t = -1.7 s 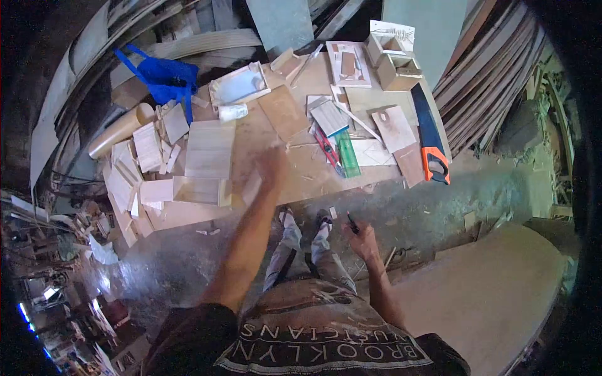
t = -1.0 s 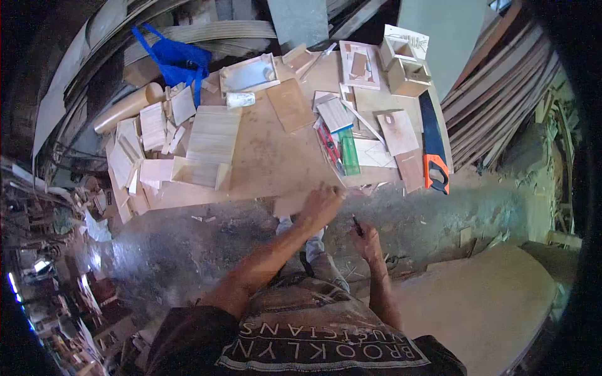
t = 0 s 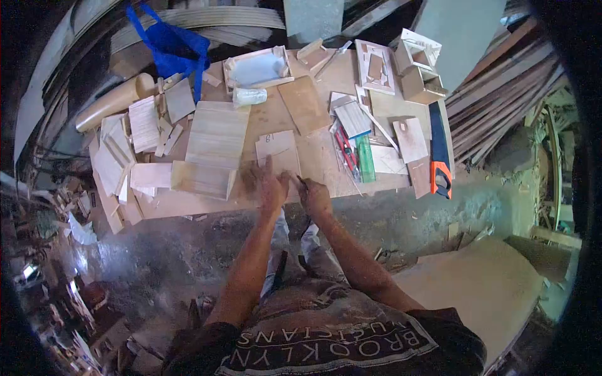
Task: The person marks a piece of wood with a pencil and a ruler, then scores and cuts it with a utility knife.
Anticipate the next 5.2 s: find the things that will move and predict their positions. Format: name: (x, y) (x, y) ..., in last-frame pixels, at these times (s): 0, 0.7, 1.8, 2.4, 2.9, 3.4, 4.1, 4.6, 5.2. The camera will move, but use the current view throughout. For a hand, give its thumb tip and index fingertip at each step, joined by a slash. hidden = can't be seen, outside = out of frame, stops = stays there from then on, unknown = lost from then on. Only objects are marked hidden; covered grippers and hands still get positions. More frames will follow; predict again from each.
black pencil: (302, 182) (359, 155) (381, 191) (288, 187) (289, 184) (291, 184) (303, 212) (302, 212) (294, 195)
green plastic ruler: (365, 159) (367, 149) (370, 166) (283, 161) (284, 159) (283, 160) (287, 167) (287, 168) (286, 163)
left hand: (286, 175)/(266, 157) (449, 311)/(458, 288) (292, 176)/(265, 155) (286, 164)/(278, 143) (287, 165)/(276, 144) (289, 167)/(276, 143) (291, 167)/(278, 142) stops
right hand: (300, 188)/(304, 184) (356, 159)/(371, 149) (368, 195)/(382, 177) (281, 191)/(297, 175) (283, 191)/(297, 174) (285, 191)/(299, 175) (293, 213)/(305, 199) (293, 213)/(305, 199) (295, 202)/(295, 188)

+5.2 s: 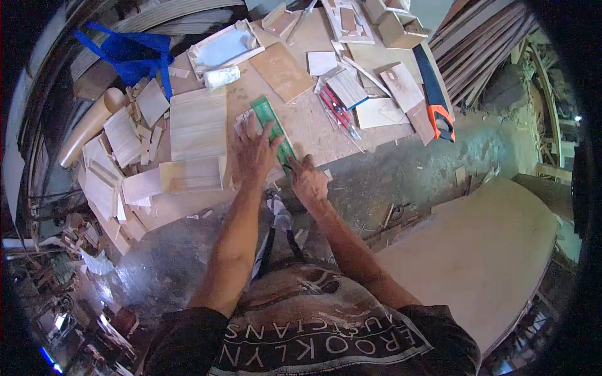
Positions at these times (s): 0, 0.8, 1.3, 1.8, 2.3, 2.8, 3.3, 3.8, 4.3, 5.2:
black pencil: (292, 167) (376, 107) (386, 103) stops
red utility knife: (337, 111) (337, 111) (335, 105) (322, 108) (358, 134) (313, 155) (287, 119) (277, 116) (276, 117) (290, 146)
left hand: (282, 140)/(266, 119) (284, 152)/(275, 122) (282, 156)/(274, 127) (282, 155)/(274, 126) (281, 155)/(271, 119) (282, 155)/(268, 115) (278, 153)/(268, 114) (273, 147)/(270, 114) (270, 145)/(269, 116) (281, 153)/(269, 113)
right hand: (295, 174)/(291, 159) (373, 116)/(380, 105) (344, 130)/(346, 116) (332, 128)/(335, 112) (342, 147)/(346, 140) (317, 157)/(312, 140) (290, 132)/(294, 119) (277, 136)/(285, 112) (278, 141)/(284, 116) (294, 169)/(299, 146)

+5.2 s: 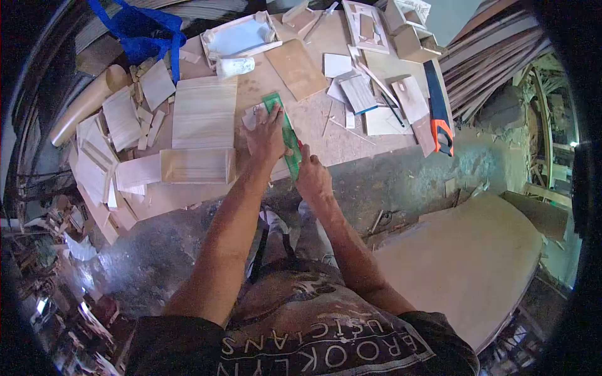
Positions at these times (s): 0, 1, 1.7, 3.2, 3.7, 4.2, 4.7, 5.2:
red utility knife: (299, 145) (313, 185) (294, 120) (285, 110) (286, 114) (299, 142) (291, 115) (286, 111)
left hand: (289, 151)/(281, 109) (289, 155)/(281, 110) (282, 147)/(280, 113) (276, 131)/(280, 111) (279, 143)/(280, 109) stops
right hand: (301, 168)/(308, 146) (318, 210)/(323, 185) (294, 140)/(302, 117) (283, 122)/(292, 114) (290, 134)/(295, 121) (302, 164)/(306, 146) (290, 128)/(296, 110) (283, 128)/(293, 110)

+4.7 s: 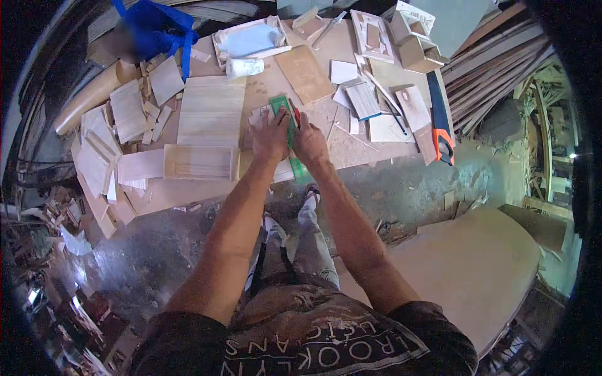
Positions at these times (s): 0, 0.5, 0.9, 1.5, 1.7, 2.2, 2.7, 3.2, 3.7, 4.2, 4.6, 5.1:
red utility knife: (297, 118) (293, 113) (294, 119) (305, 150) (308, 159) (314, 174) (316, 189) (301, 125) (298, 121) (296, 121) (302, 140) (311, 165)
left hand: (282, 142)/(286, 115) (284, 146)/(286, 115) (284, 146)/(287, 117) (291, 153)/(287, 113) (292, 154)/(287, 112) (294, 153)/(287, 110) (293, 156)/(287, 115) (284, 141)/(285, 114) (283, 142)/(286, 114) (285, 143)/(286, 114) (285, 142)/(286, 116) (292, 153)/(286, 112)
right hand: (296, 130)/(303, 113) (289, 130)/(299, 112) (293, 137)/(300, 124) (307, 172)/(311, 155) (311, 181)/(316, 165) (316, 197)/(321, 178) (321, 211)/(326, 188) (300, 144)/(308, 119) (291, 140)/(302, 120) (298, 136)/(302, 122) (302, 155)/(307, 144) (312, 185)/(317, 168)

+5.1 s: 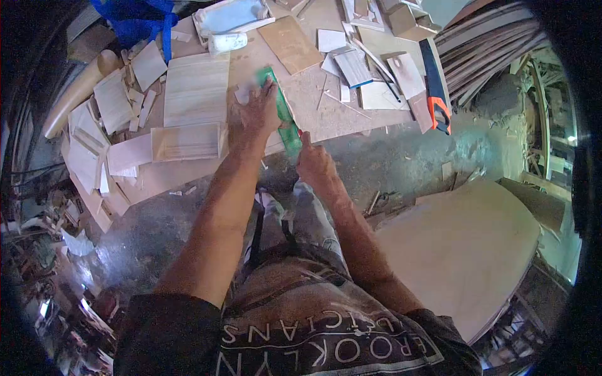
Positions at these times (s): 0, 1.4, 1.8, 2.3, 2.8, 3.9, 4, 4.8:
red utility knife: (301, 135) (290, 109) (297, 125) (304, 147) (308, 159) (296, 123) (295, 120) (303, 145)
right hand: (304, 155)/(308, 138) (292, 120)/(295, 114) (297, 139)/(302, 130) (305, 163)/(310, 153) (306, 173)/(312, 162) (297, 134)/(301, 127) (296, 132)/(301, 126) (305, 161)/(312, 148)

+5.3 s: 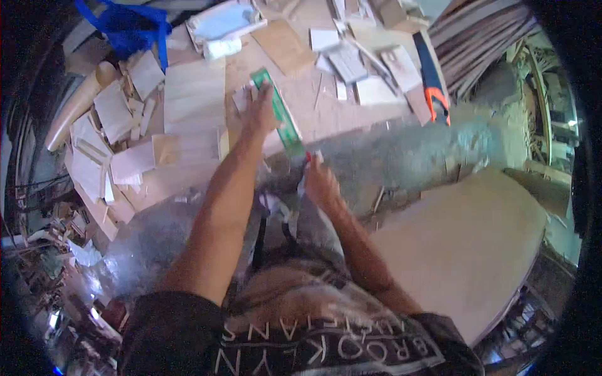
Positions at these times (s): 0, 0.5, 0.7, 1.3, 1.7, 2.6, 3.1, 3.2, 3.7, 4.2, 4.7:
red utility knife: (309, 158) (297, 126) (296, 127) (306, 151) (312, 139) (285, 105) (291, 116) (293, 120) (301, 139) (307, 151) (316, 149)
right hand: (308, 168)/(316, 154) (298, 137)/(305, 129) (296, 136)/(303, 129) (309, 164)/(313, 154) (313, 153)/(319, 149) (287, 116)/(292, 111) (293, 128)/(298, 123) (295, 133)/(301, 128) (304, 153)/(310, 145) (307, 165)/(313, 156) (316, 161)/(323, 152)

